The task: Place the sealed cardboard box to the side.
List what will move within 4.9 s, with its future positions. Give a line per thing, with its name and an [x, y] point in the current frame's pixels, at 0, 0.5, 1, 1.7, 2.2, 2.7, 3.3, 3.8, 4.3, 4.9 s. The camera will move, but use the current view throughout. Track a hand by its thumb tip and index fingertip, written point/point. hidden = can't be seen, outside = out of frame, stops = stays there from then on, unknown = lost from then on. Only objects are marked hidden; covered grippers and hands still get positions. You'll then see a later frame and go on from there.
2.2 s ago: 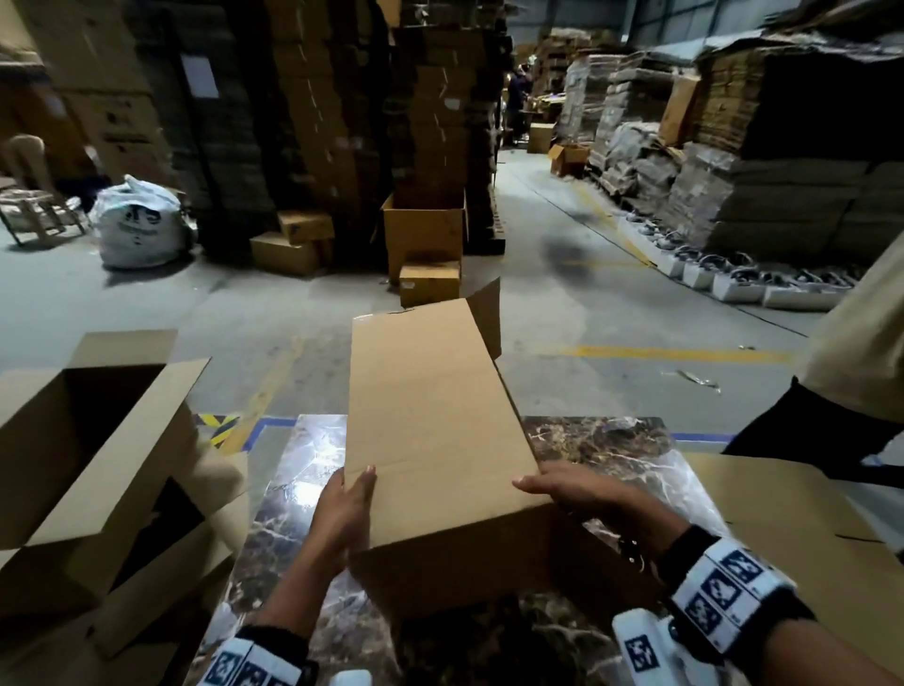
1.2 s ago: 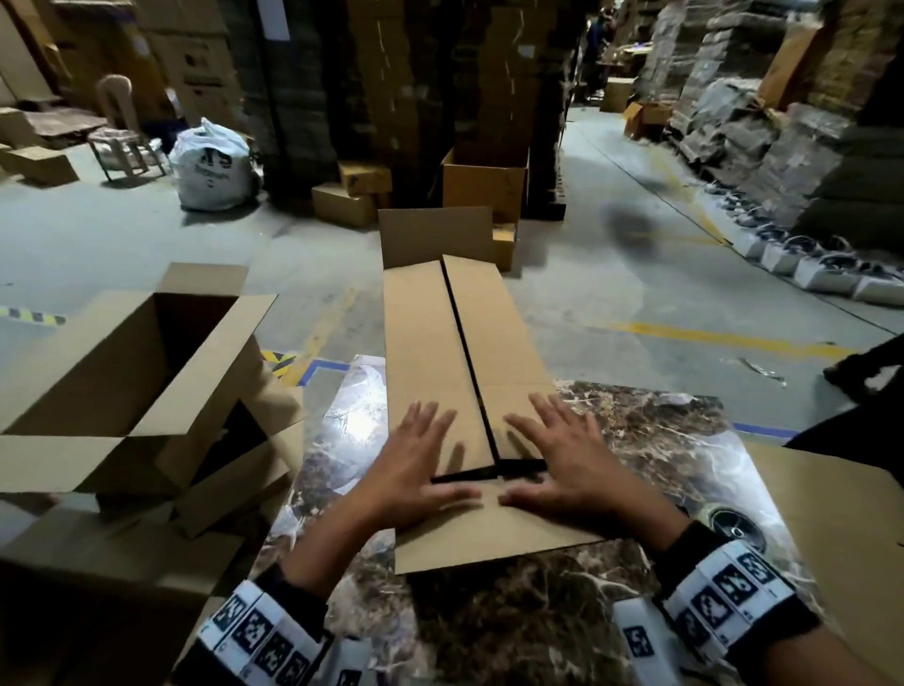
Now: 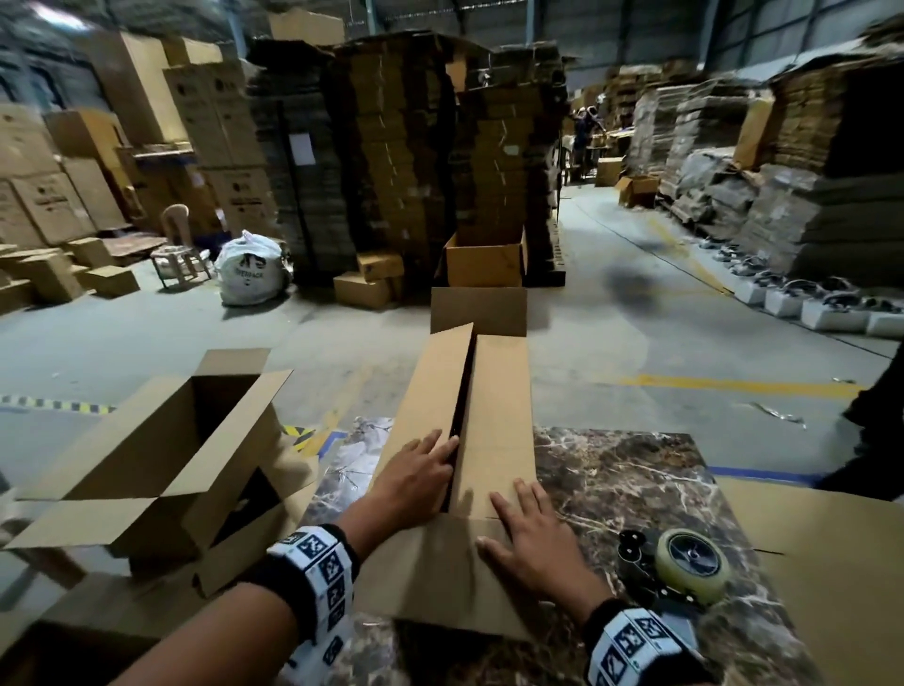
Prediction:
brown cardboard box: [463, 453] [436, 453] [440, 439] [438, 444] [444, 439] [456, 444] [461, 449] [452, 436] [459, 373] [479, 381]
left hand: [441, 490]/[441, 479] [355, 426]/[354, 416] [392, 373]/[380, 389] [379, 431]/[372, 457] [403, 432]/[397, 417] [409, 438]/[409, 422] [405, 438]/[409, 415] [400, 433]/[411, 414] [429, 343]/[425, 314] [444, 356]/[450, 342]
right hand: [480, 539]/[493, 484] [454, 515]/[482, 482] [445, 488]/[484, 447] [434, 436]/[490, 434] [466, 412]/[495, 410] [551, 396]/[537, 362] [548, 427]/[557, 456] [510, 451]/[523, 462] [514, 341]/[533, 319] [516, 347]/[511, 346]

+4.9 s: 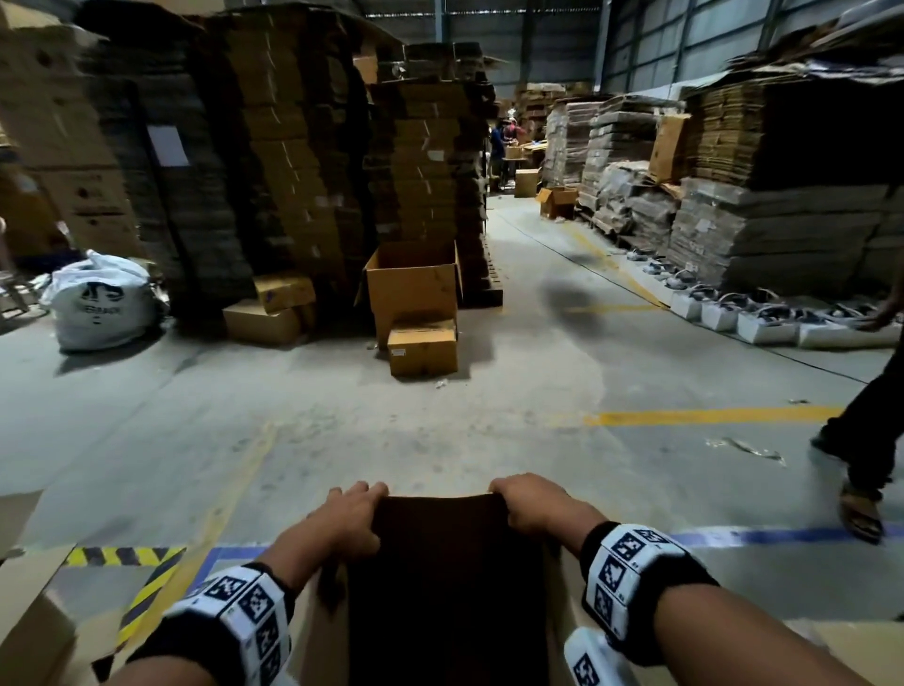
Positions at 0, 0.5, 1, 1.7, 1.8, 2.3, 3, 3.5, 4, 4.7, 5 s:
brown cardboard box: [446, 601] [443, 631] hidden hidden hidden hidden hidden hidden hidden hidden hidden
left hand: [370, 545]/[381, 499] [392, 550]/[381, 468] outside unknown
right hand: [514, 512]/[498, 502] [493, 564]/[504, 475] outside outside outside unknown

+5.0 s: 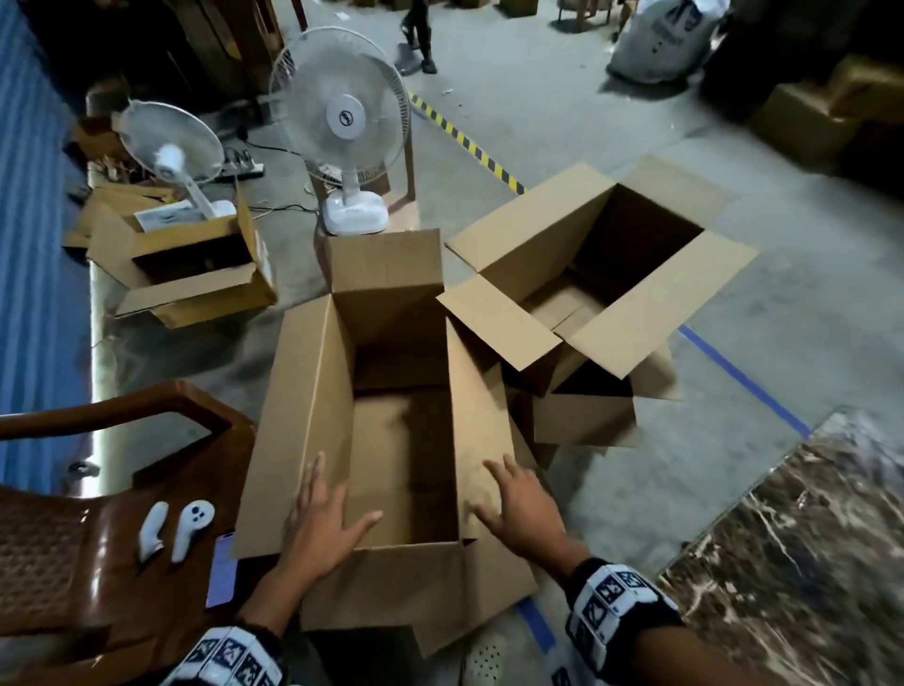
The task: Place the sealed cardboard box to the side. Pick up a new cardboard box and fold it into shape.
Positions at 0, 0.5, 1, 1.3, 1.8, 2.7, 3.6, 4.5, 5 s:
brown cardboard box: [395, 438] [415, 498] [415, 498] hidden hidden hidden hidden hidden hidden
left hand: [380, 510]/[356, 476] [684, 497]/[659, 424] unknown
right hand: [470, 501]/[483, 456] [746, 553]/[787, 490] unknown

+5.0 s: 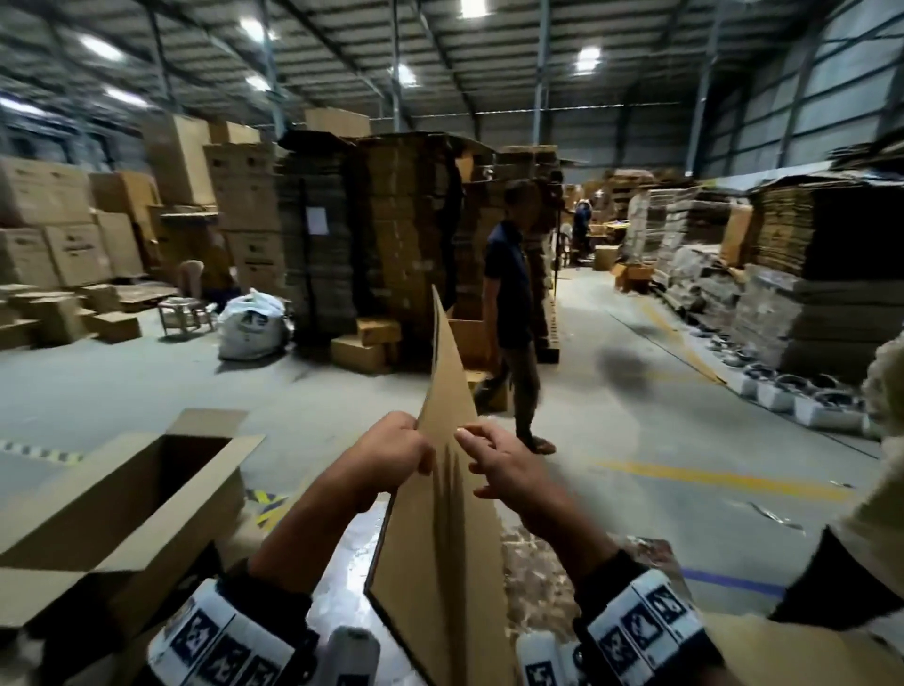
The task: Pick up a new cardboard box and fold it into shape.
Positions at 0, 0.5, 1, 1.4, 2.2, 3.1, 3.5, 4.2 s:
brown cardboard box: [445, 523] [430, 527] [449, 524] [472, 520] [450, 523] [432, 535] [436, 538] [428, 558]
left hand: [431, 455]/[436, 458] [422, 420]/[426, 460] [404, 405]/[409, 410] [374, 417]/[388, 394] [337, 418]/[370, 377] [345, 487]/[332, 482] [364, 497]/[364, 449] [376, 558]/[364, 555]
right hand: [456, 429]/[454, 426] [423, 411]/[438, 415] [429, 405]/[435, 418] [485, 419]/[478, 424] [522, 404]/[529, 399] [438, 517]/[457, 522] [449, 526]/[467, 498] [429, 569]/[446, 578]

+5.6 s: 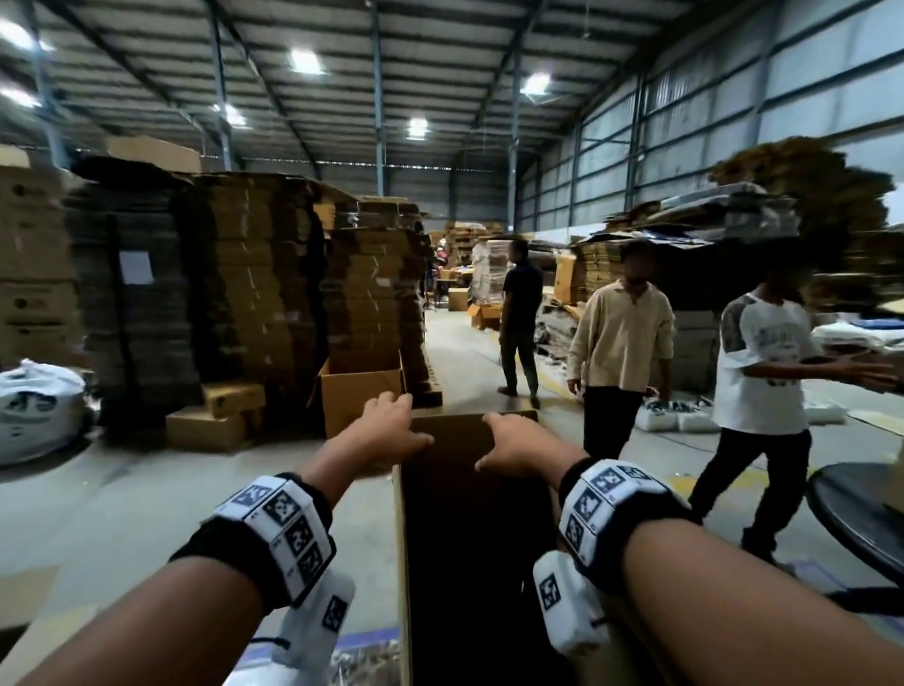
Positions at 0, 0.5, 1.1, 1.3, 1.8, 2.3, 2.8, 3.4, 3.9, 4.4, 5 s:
brown cardboard box: [480, 566] [465, 577] [501, 639] [504, 646] [533, 684] outside outside outside outside outside outside
left hand: [430, 438]/[406, 397] [399, 466]/[388, 414] [408, 458]/[395, 421] [422, 481]/[403, 441] [438, 489]/[421, 470] [438, 547]/[426, 505] outside/[475, 597] outside/[535, 650] outside/[499, 666] outside outside/[462, 672]
right hand: [472, 468]/[484, 423] [465, 441]/[459, 420] [467, 521]/[464, 499] [447, 569]/[457, 499] [422, 539]/[423, 501] [624, 508]/[614, 491] outside/[537, 682] outside [764, 659]/[714, 619] [686, 660]/[644, 640] outside/[586, 655]

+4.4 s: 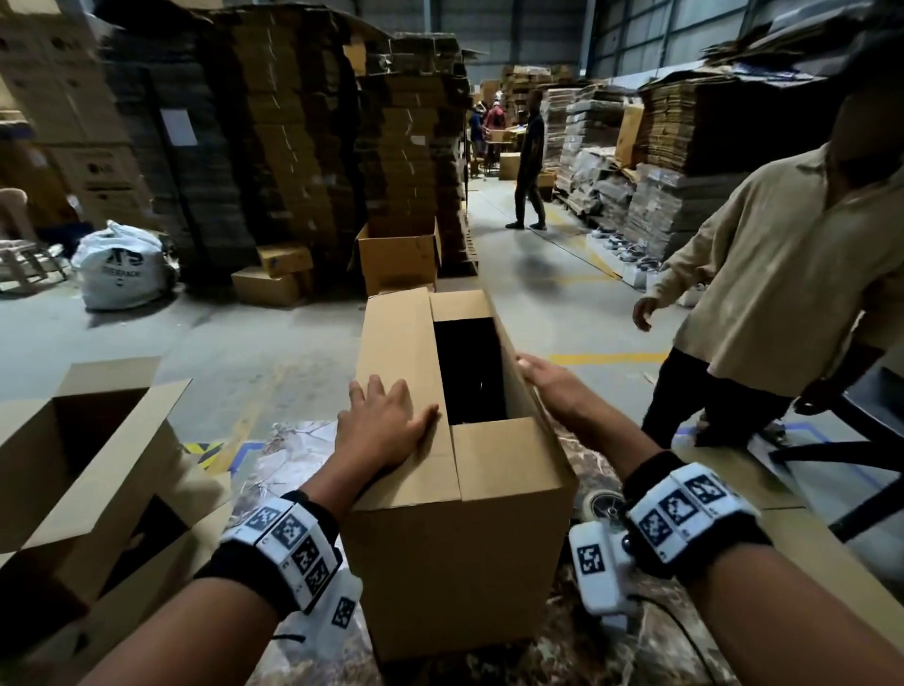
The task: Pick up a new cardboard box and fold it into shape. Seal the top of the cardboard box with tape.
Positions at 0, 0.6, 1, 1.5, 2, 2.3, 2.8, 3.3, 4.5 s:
brown cardboard box: [455, 467] [432, 458] [405, 428] [350, 412] [367, 407] [338, 435] [349, 455] [357, 462] [416, 440]
left hand: [437, 405]/[404, 398] [413, 408]/[388, 380] [390, 375]/[370, 360] [324, 367]/[301, 376] [339, 395]/[315, 398] [303, 410]/[276, 425] [317, 438]/[273, 434] [321, 449]/[282, 440] [459, 470]/[444, 424]
right hand: [517, 364]/[503, 361] [444, 416]/[474, 378] [416, 382]/[450, 357] [347, 369]/[381, 350] [372, 371]/[412, 338] [346, 391]/[386, 355] [365, 430]/[406, 397] [378, 437]/[416, 401] [570, 553]/[570, 565]

